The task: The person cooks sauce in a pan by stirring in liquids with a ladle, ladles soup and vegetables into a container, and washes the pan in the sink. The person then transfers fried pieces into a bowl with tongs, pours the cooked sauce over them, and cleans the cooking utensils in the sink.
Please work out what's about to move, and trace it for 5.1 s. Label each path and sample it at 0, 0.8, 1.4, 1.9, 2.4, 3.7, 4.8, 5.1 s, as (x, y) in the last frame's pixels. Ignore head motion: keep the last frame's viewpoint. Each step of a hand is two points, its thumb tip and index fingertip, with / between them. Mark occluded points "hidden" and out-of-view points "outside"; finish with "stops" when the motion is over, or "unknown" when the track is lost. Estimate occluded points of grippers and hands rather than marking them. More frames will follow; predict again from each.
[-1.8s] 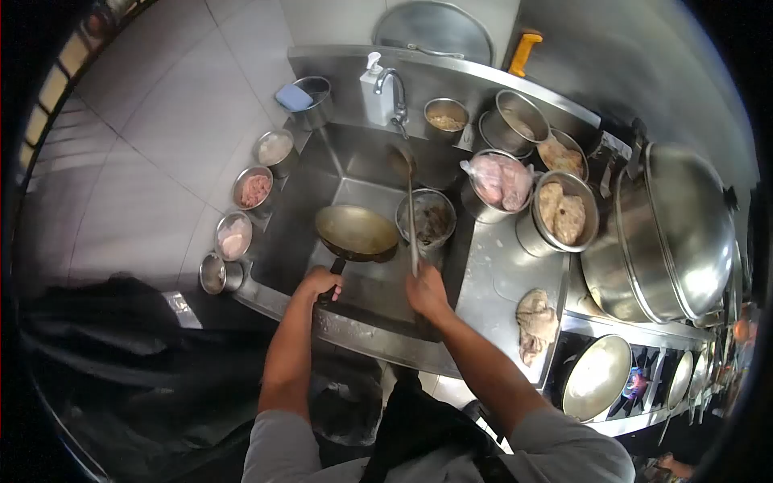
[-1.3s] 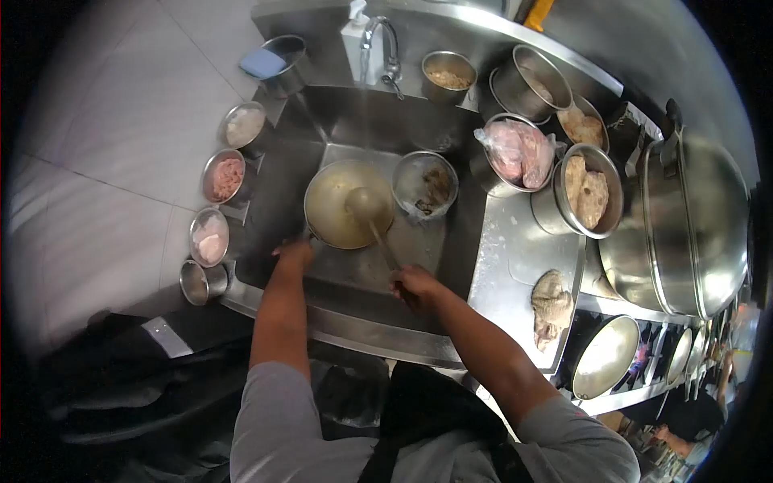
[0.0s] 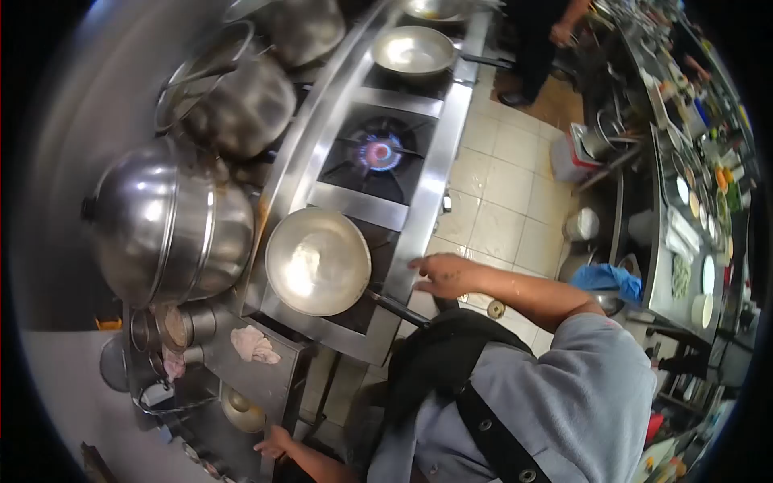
wire mesh strainer: hidden hidden hidden outside outside outside (434, 7) (434, 7)
fried pieces: hidden hidden hidden outside outside outside (428, 8) (428, 8)
left hand: (267, 423)/(254, 444) (447, 212)/(439, 209) (477, 148)/(470, 144) (457, 205)/(460, 211) (440, 167)/(439, 158) (497, 209)/(491, 218) (486, 119)/(480, 123) (493, 92)/(486, 97)
right hand: (417, 286)/(412, 267) (445, 180)/(441, 179) (447, 179)/(445, 200) (469, 42)/(466, 54) outside outside (486, 19)/(483, 21) (504, 12)/(502, 24)

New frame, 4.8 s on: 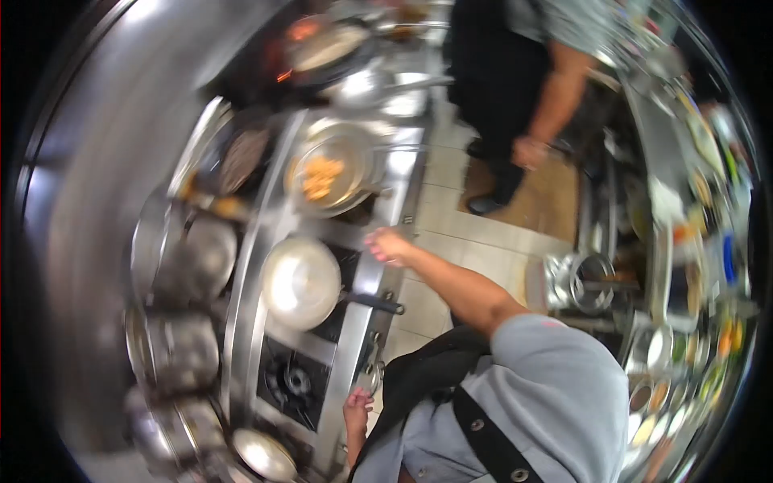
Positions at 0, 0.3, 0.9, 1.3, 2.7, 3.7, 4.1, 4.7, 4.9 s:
white bowl: hidden outside outside outside (291, 295) (291, 201) (288, 211) (287, 205) (295, 190)
metal tongs: hidden hidden hidden hidden (410, 192) (346, 142) (342, 166) (339, 148) (328, 140)
left hand: (362, 393)/(362, 387) (368, 370)/(369, 361) (480, 399)/(483, 384) outside/(576, 463) (263, 309)/(274, 294) (271, 208)/(273, 220) (270, 217)/(272, 231) (271, 210)/(271, 223) (277, 195)/(278, 209)
right hand: (372, 231)/(365, 239) (386, 230)/(393, 241) outside outside (437, 227)/(450, 212) (360, 142)/(374, 141) (352, 166)/(359, 149) (357, 147)/(363, 143) (350, 140)/(356, 137)

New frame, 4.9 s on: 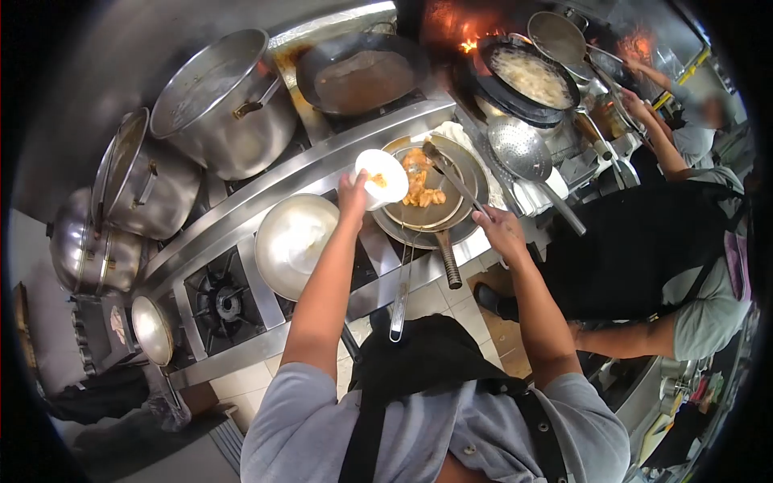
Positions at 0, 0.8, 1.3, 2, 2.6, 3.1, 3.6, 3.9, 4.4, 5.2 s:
white bowl: (380, 178) (343, 198) (386, 180) (348, 196) (366, 197) (368, 180) (348, 199) (383, 184) (360, 188) (365, 183)
metal tongs: (458, 184) (436, 207) (457, 187) (446, 186) (468, 195) (468, 186) (452, 212) (467, 196) (465, 225) (455, 182)
fried pieces: (419, 180) (415, 183) (428, 187) (428, 187) (428, 187) (383, 183) (365, 205) (394, 191) (376, 192) (378, 188)
left hand: (361, 168)/(347, 172) (315, 194)/(316, 193) (366, 175)/(353, 177) (321, 193)/(328, 193) (345, 196)/(335, 195) (343, 185)/(352, 180) (325, 201)/(325, 197) (362, 183)/(354, 183) (340, 190)/(334, 186) (338, 186)/(347, 181)
right hand: (475, 211)/(480, 207) (444, 226)/(455, 216) (475, 215)/(481, 207) (463, 203)/(473, 174) (485, 215)/(488, 202) (491, 215)/(504, 191) (470, 228)/(475, 217) (485, 222)/(489, 207) (481, 244)/(493, 230) (475, 218)/(489, 196)

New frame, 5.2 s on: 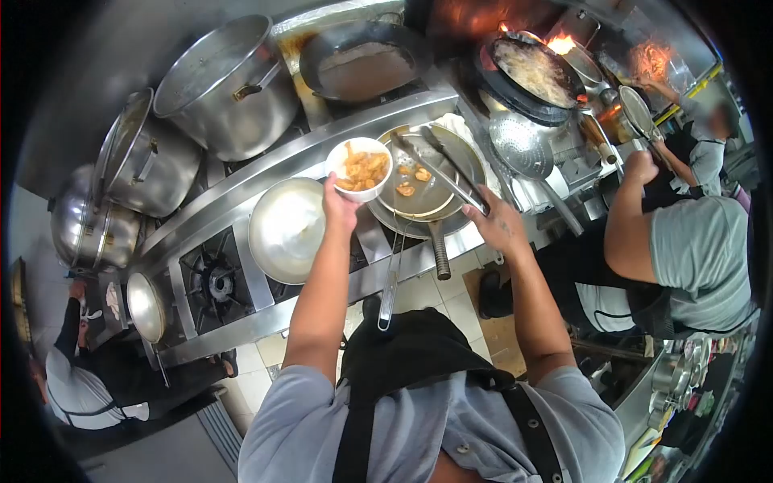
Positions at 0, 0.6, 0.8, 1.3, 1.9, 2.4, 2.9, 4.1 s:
white bowl: (359, 168) (342, 188) (365, 176) (348, 175) (365, 178) (338, 179) (344, 193) (303, 321)
metal tongs: (447, 170) (447, 203) (456, 189) (443, 189) (435, 187) (423, 179) (431, 187) (397, 468)
fried pieces: (361, 169) (343, 194) (365, 180) (347, 178) (362, 181) (335, 179) (344, 204) (331, 465)
left hand: (331, 170)/(342, 166) (313, 188)/(322, 185) (339, 174)/(342, 172) (319, 177)/(330, 173) (336, 176)/(344, 173) (309, 183)/(321, 177) (314, 195)/(322, 190) (274, 325)/(305, 301)
right hand: (465, 208)/(482, 187) (467, 220)/(471, 205) (474, 216)/(479, 198) (453, 211)/(466, 198) (451, 218)/(454, 208) (440, 205)/(453, 190) (450, 218)/(456, 202) (385, 465)/(387, 463)

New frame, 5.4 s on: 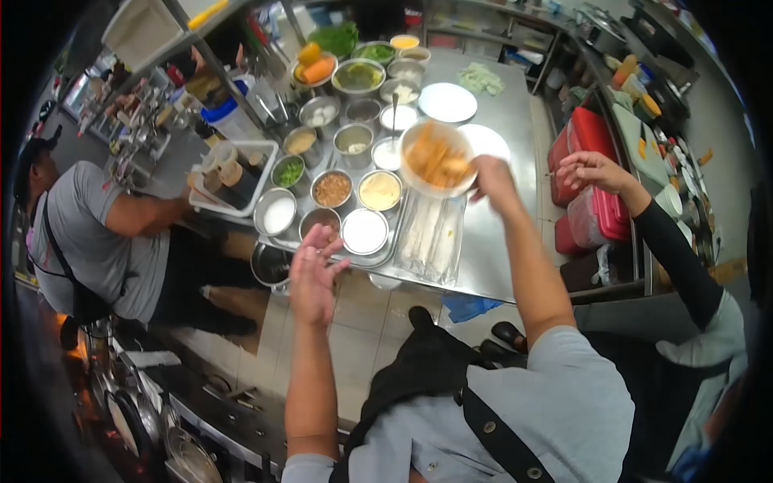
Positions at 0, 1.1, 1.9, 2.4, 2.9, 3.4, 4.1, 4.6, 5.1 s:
wire mesh strainer: (193, 459) (193, 459) (168, 461) (194, 461) stops
left hand: (306, 248)/(316, 227) (243, 458)/(245, 452) outside outside/(268, 482) outside outside (300, 413)/(288, 410) (415, 478)/(404, 481) (569, 480)/(567, 477)
right hand: (470, 160)/(463, 169) (206, 373)/(216, 367) (164, 441)/(168, 442) (165, 426)/(173, 423) (153, 415)/(153, 404) (220, 401)/(219, 387) (452, 319)/(453, 315) (435, 318)/(435, 314) outside

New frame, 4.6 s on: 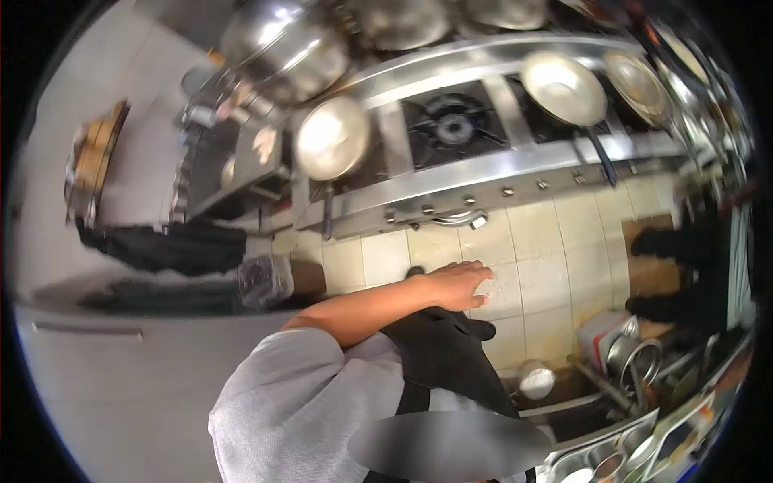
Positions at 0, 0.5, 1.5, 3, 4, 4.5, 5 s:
steel mixing bowl: hidden hidden hidden (291, 230) (148, 169) (132, 151) (218, 110)
left hand: (481, 298)/(486, 275) (267, 250)/(271, 251) (293, 260)/(298, 262) (284, 252)/(286, 262) (141, 186)/(140, 185) (125, 169)/(124, 168) (181, 143)/(180, 141)
right hand: (493, 393)/(492, 394) (371, 266)/(375, 267) (289, 164)/(292, 167) (290, 223)/(295, 224) (316, 195)/(328, 198) (347, 252)/(368, 256) (455, 317)/(468, 318)

